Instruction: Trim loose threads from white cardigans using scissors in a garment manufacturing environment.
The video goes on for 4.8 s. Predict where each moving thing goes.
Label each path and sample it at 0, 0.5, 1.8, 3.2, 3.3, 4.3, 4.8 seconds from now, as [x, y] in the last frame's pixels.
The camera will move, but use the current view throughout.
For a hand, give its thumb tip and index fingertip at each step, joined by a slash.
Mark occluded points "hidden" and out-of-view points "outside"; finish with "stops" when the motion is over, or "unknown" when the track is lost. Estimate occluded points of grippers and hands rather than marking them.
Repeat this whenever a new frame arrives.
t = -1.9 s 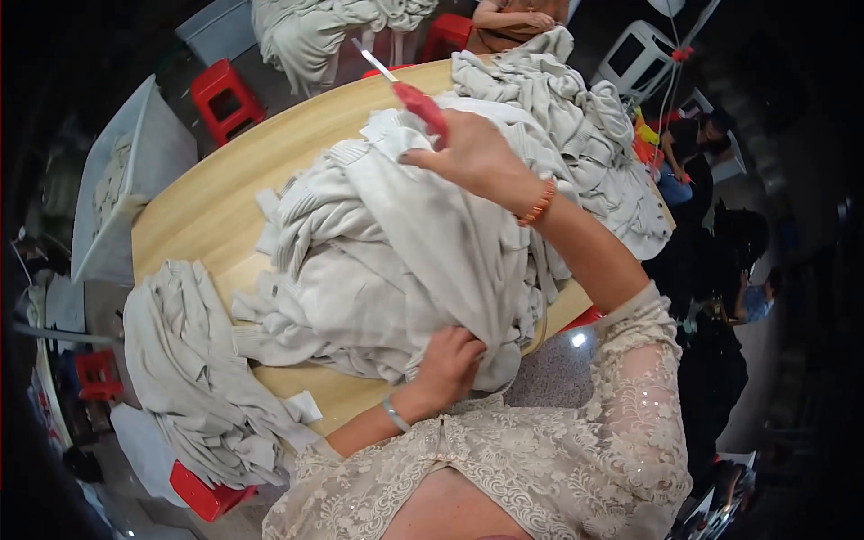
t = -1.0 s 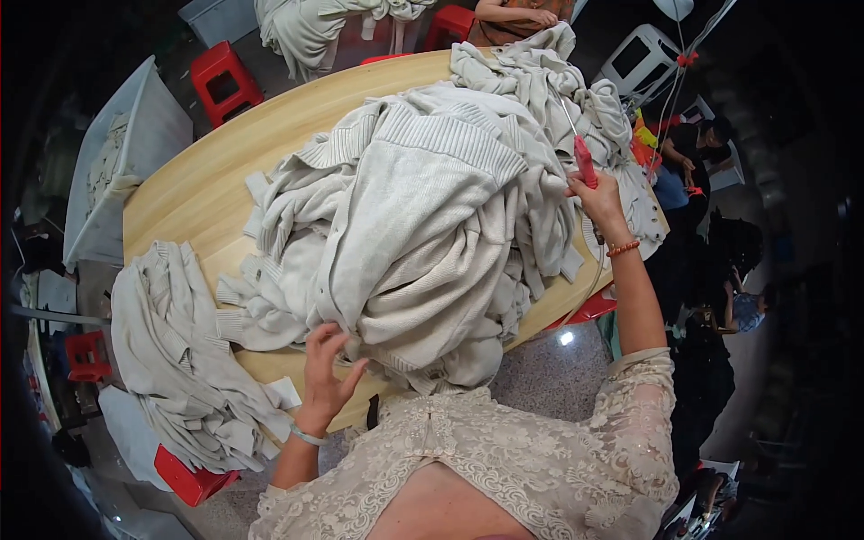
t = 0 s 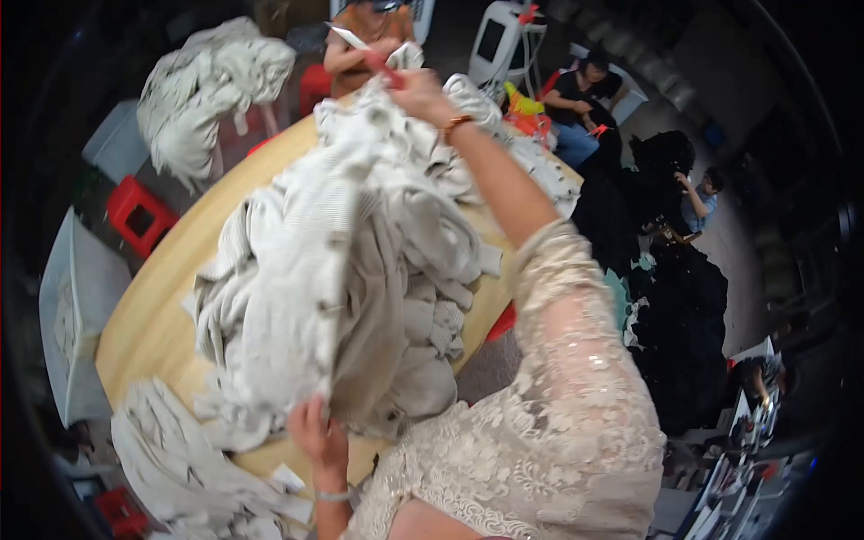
red air blow gun with metal nozzle: [381, 67] [504, 259] [452, 391] [484, 332] [484, 329] [486, 306] [493, 288]
white buttoned cardigan: [324, 263] [339, 304] [346, 285] [331, 285] [327, 284] [321, 272] [313, 277]
left hand: [329, 413]/[317, 397] [345, 417]/[343, 402] [354, 384]/[355, 377] [396, 312]/[396, 295] [396, 306]/[397, 288] [404, 263]/[402, 252] [416, 241]/[416, 234]
right hand: [390, 90]/[394, 88] [507, 274]/[506, 254] [467, 402]/[465, 386] [491, 345]/[482, 326] [492, 342]/[483, 323] [495, 316]/[493, 303] [497, 299]/[495, 288]

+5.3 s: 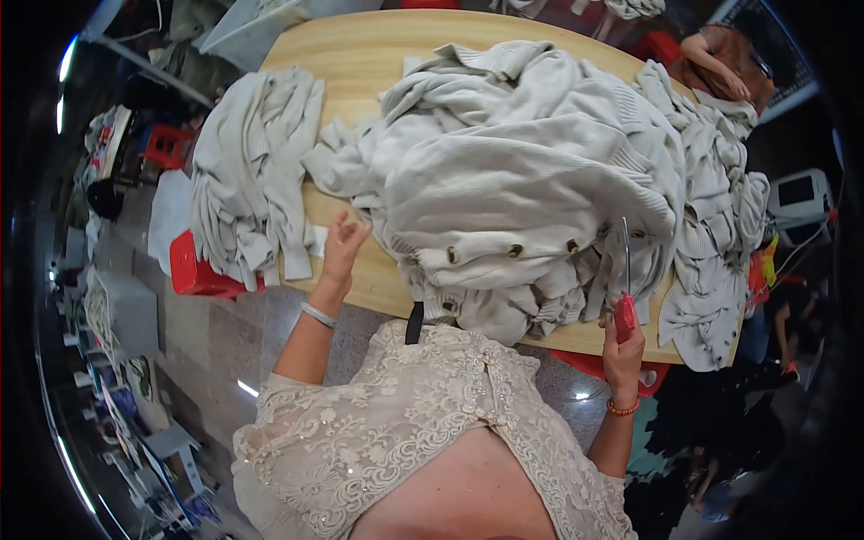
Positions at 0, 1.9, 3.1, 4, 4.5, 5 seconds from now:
red air blow gun with metal nozzle: [625, 313] [534, 208] [608, 295] [670, 193] [510, 255] [555, 174]
white buttoned cardigan: [513, 196] [151, 193] [242, 158] stops
white buttoned cardigan: hidden [427, 182] [531, 161] [507, 161] [446, 166] [459, 180]
left hand: [375, 229]/[357, 211] [60, 134]/[69, 127] [495, 3]/outside [432, 95]/[458, 77] [342, 132]/[361, 113] [482, 134]/[521, 104]
right hand: [608, 319]/[614, 300] [509, 212]/[511, 189] [588, 297]/[600, 292] [616, 217]/[611, 203] [499, 274]/[494, 262] [529, 196]/[537, 191]

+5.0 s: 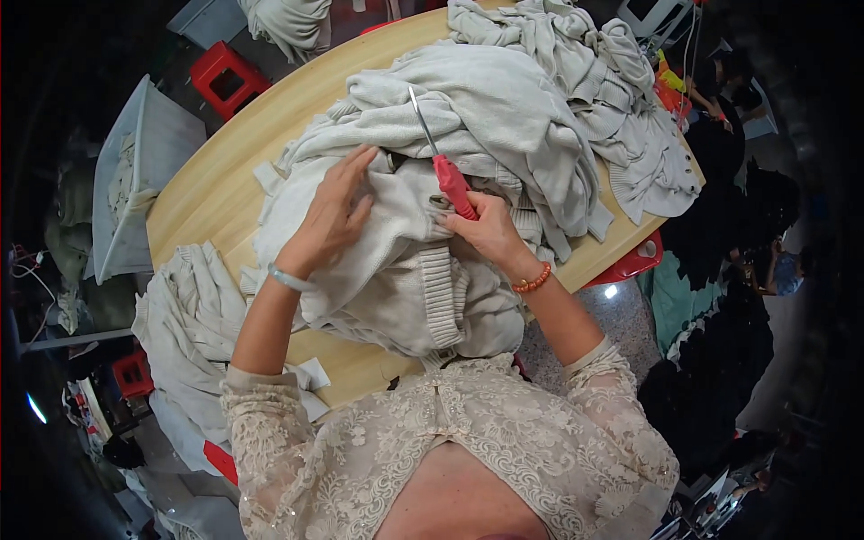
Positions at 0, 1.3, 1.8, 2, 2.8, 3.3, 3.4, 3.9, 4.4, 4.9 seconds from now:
red air blow gun with metal nozzle: [450, 181] [511, 316] [586, 276] [580, 268] [410, 288] [451, 292] [455, 300] [447, 307] [505, 318] [532, 317]
white buttoned cardigan: [378, 250] [391, 266] [409, 273] [386, 274] [382, 283] [388, 285] [389, 287] [382, 293] [392, 286] [379, 279]
left hand: [366, 202]/[376, 152] [370, 186]/[339, 169] [281, 215]/[281, 212] [279, 237]/[288, 244] [302, 247]/[298, 242] [346, 265]/[329, 250] [345, 268]/[332, 252] [334, 269]/[298, 235] [385, 275]/[379, 262] [443, 281]/[437, 257]
right hand: [443, 219]/[446, 207] [492, 345]/[501, 336] [573, 304]/[583, 304] [589, 281]/[596, 276] [427, 304]/[428, 283] [452, 311]/[459, 290] [453, 318]/[462, 295] [451, 326]/[459, 306] [504, 332]/[512, 315] [528, 330]/[531, 311]

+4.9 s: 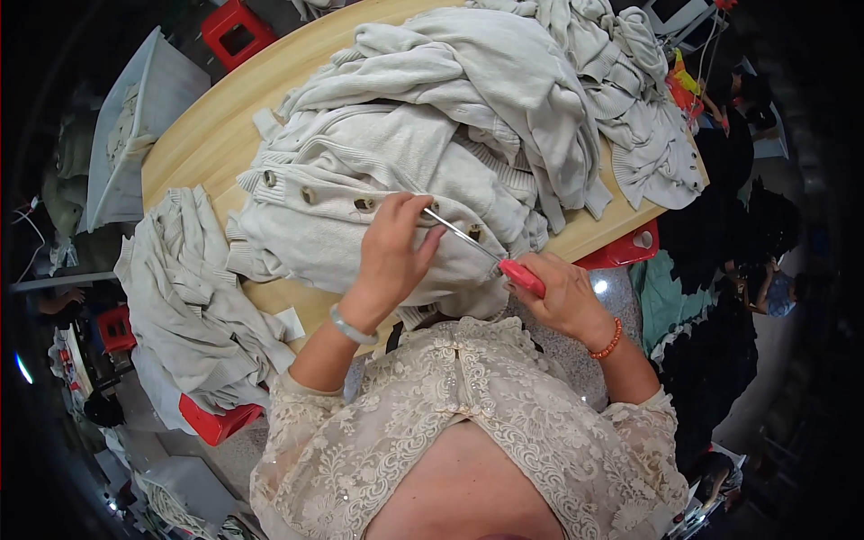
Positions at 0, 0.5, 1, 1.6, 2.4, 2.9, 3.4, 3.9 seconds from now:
red air blow gun with metal nozzle: [520, 275] [520, 276] [546, 290] [543, 302] [566, 303] [567, 316] [514, 229] [421, 202]
white buttoned cardigan: [365, 223] [383, 222] [398, 223] [395, 221] [392, 228] [381, 234] [330, 253] [304, 257]
left hand: [430, 226]/[425, 199] [423, 217]/[424, 200] [466, 248]/[467, 219] [448, 248]/[450, 239] [485, 286]/[493, 267] [483, 286]/[487, 271] [266, 359]/[253, 350] [402, 261]/[380, 219]
right hand: [514, 288]/[519, 269] [519, 291]/[531, 280] [541, 301]/[544, 282] [541, 315]/[548, 303] [564, 314]/[572, 303] [559, 329]/[565, 319] [531, 236]/[544, 240] [413, 235]/[406, 226]

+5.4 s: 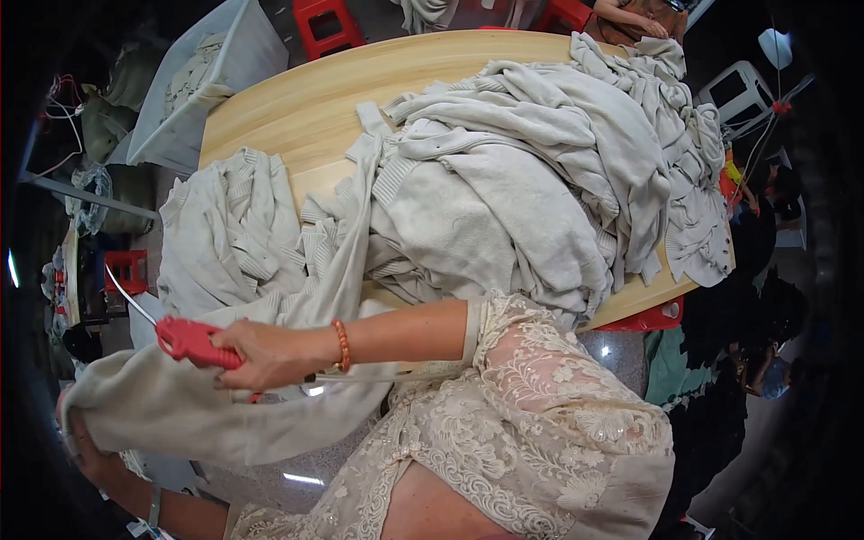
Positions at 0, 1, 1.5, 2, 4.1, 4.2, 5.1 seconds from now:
red air blow gun with metal nozzle: [189, 342] [672, 310] [636, 285] [620, 285] [619, 323] [620, 326] [623, 331]
white buttoned cardigan: [229, 398] [439, 330] [489, 258] [501, 254] [526, 251] [515, 252] [511, 252]
left hand: [81, 417]/[70, 395] [88, 264]/[99, 224] [416, 160]/[415, 145] [509, 239]/[515, 203] [582, 262]/[589, 239] [583, 269]/[587, 253] [572, 281]/[590, 264]
right hand: [222, 388]/[228, 377] [626, 350]/[633, 319] [631, 303]/[639, 304] [612, 283]/[620, 264] [620, 333]/[626, 325] [622, 336]/[628, 329] [621, 342]/[629, 337]

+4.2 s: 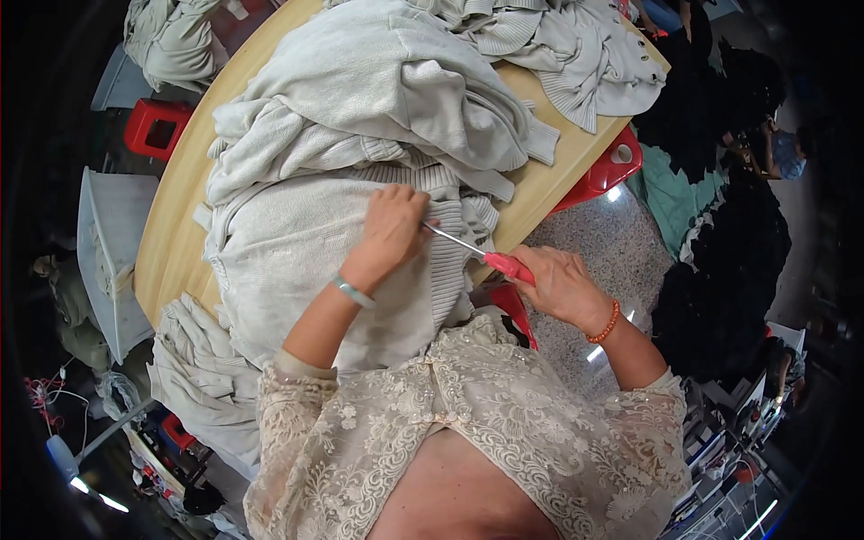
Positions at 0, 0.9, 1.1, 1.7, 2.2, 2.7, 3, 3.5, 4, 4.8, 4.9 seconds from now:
red air blow gun with metal nozzle: [506, 266] [515, 269] [483, 274] [448, 296] [375, 279] [290, 289] [292, 285] [231, 408] [247, 468] [248, 288] [249, 267]
white buttoned cardigan: [337, 270] [328, 277] [322, 278] [301, 299] [308, 308] [302, 328] [314, 324] [238, 428] [252, 408] [190, 503] [186, 491]
left hand: [432, 222]/[425, 202] [417, 252]/[423, 221] [381, 271]/[379, 241] [335, 286]/[316, 255] [270, 321]/[260, 314] [346, 353]/[327, 345] [335, 342]/[300, 332] [259, 449]/[220, 438] [273, 416]/[257, 387] [134, 506]/[130, 502] [125, 459]/[119, 465]
right hand: [514, 278]/[521, 262] [516, 286]/[528, 270] [489, 291]/[496, 269] [450, 316]/[452, 292] [373, 303]/[387, 291] [317, 307]/[295, 285] [317, 302]/[295, 282] [277, 442]/[236, 415] [274, 479]/[258, 475] [269, 315]/[267, 299] [273, 290]/[268, 271]

